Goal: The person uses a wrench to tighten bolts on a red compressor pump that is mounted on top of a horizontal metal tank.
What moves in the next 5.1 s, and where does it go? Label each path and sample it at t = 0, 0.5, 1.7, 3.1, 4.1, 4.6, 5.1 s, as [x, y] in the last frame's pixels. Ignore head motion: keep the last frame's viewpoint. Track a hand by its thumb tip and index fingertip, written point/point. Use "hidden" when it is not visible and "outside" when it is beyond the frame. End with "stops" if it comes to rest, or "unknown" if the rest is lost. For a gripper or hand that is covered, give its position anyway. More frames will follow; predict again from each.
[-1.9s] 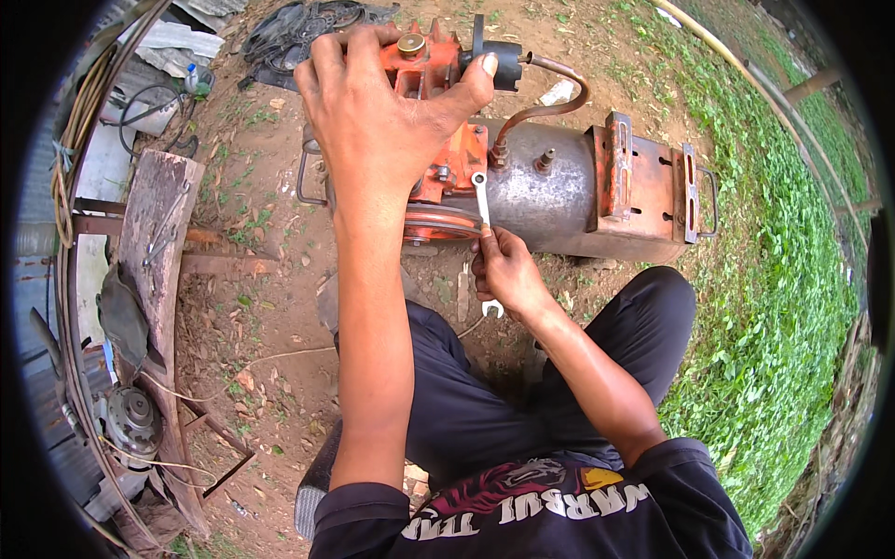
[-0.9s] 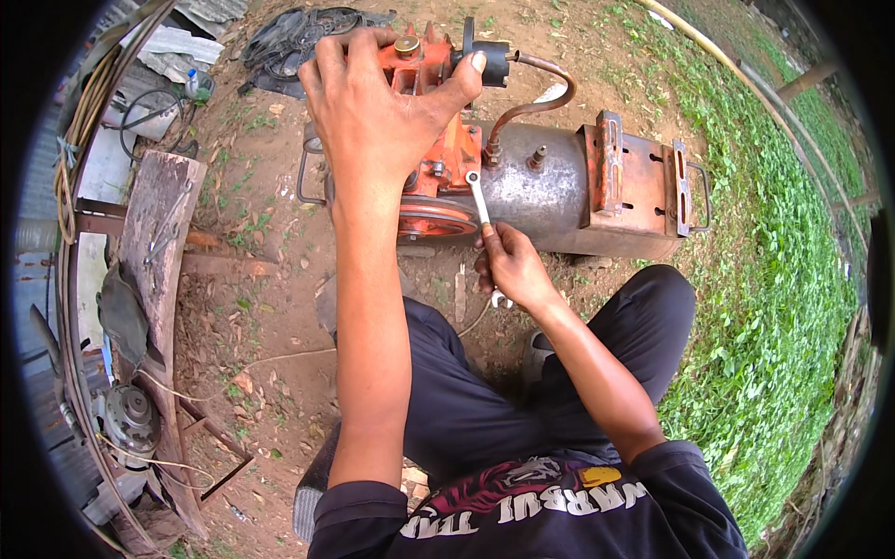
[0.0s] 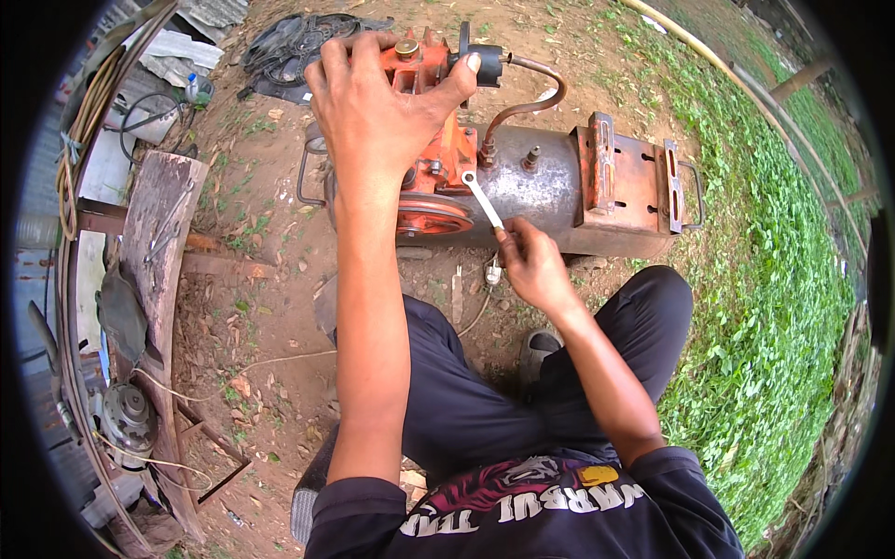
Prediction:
silver combination wrench: [499, 229] [510, 213] [491, 234] [502, 220] [501, 222] [515, 176] [498, 224]
left hand: [470, 76]/[390, 47] [475, 81]/[385, 48] [384, 76]/[364, 44] [317, 81]/[327, 61] stops
right hand: [503, 234]/[504, 231] [528, 230]/[500, 182] [494, 244]/[492, 198] [520, 236]/[501, 193] [508, 240]/[498, 203] [529, 186]/[515, 165] [508, 242]/[503, 207]

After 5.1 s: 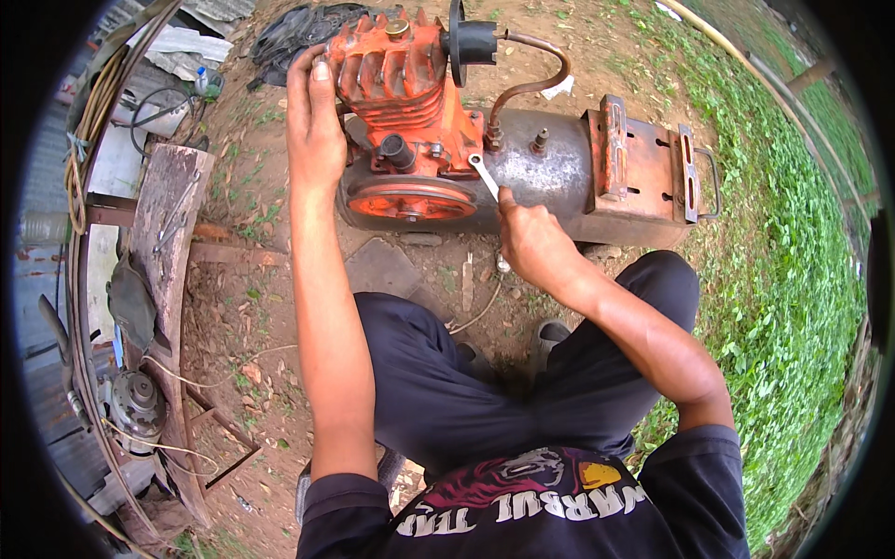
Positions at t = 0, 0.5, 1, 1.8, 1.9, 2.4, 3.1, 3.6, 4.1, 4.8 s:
silver combination wrench: [508, 210] [517, 199] [528, 165] [506, 209] [507, 209] [524, 193] [533, 172] [538, 156] [537, 153] [484, 223]
right hand: [518, 228]/[514, 193] [533, 220]/[520, 183] [542, 172]/[523, 154] [509, 224]/[509, 196] [512, 227]/[510, 194] [535, 207]/[516, 177] [538, 179]/[535, 164] [535, 162]/[559, 139] [544, 168]/[554, 163] [479, 215]/[475, 237]

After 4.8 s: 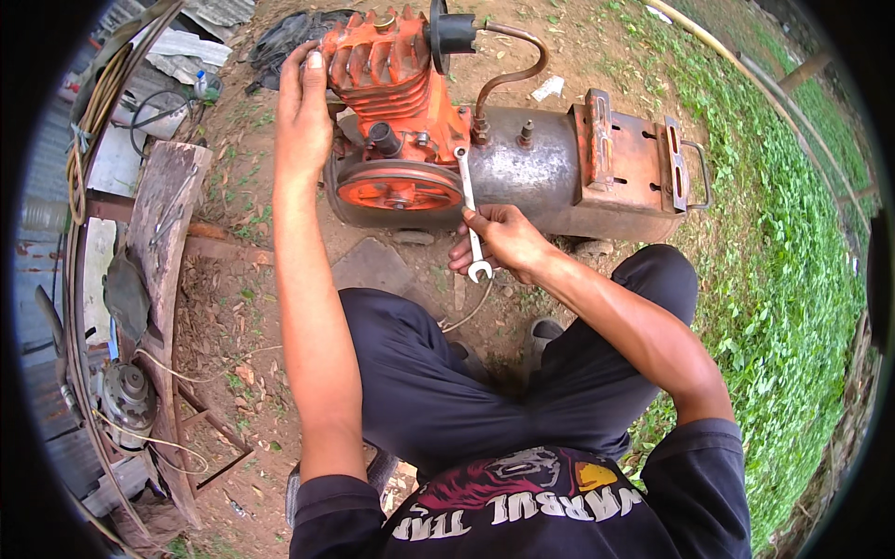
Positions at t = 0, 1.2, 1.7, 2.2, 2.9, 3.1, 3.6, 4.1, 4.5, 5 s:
silver combination wrench: [471, 215] [472, 211] [520, 169] [539, 134] [490, 199] [478, 213] [470, 213] [492, 207] [527, 160] [534, 145]
right hand: [466, 208]/[463, 230] [466, 206]/[460, 233] [536, 167]/[543, 176] [583, 127]/[568, 126] [514, 220]/[510, 229] [492, 239]/[487, 243] [472, 242]/[462, 240] [504, 228]/[499, 237] [576, 151]/[562, 163] [593, 140]/[571, 149]

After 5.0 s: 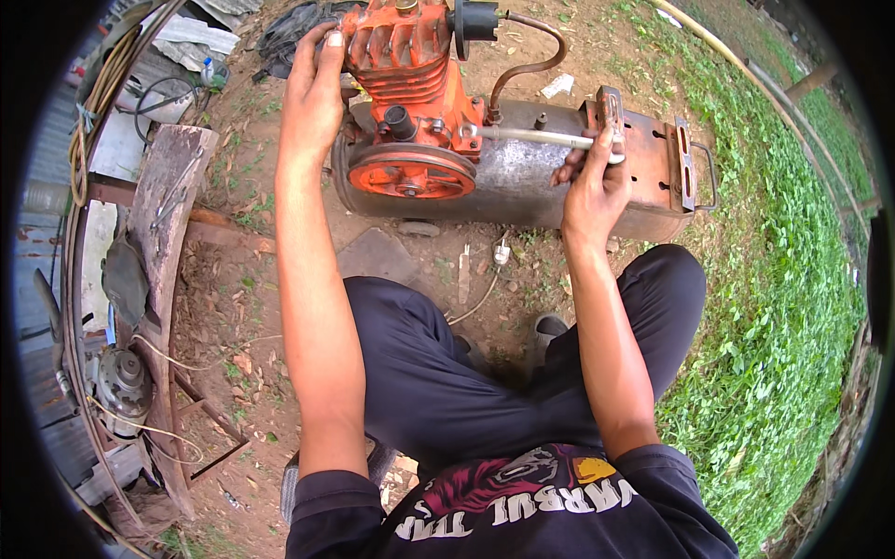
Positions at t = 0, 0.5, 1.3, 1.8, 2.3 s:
silver combination wrench: [548, 137] [510, 184] [498, 200] [517, 186] [536, 153]
right hand: [608, 135]/[585, 143] [535, 204]/[533, 214] [500, 219]/[492, 220] [536, 199]/[534, 188] [526, 155]/[503, 139]

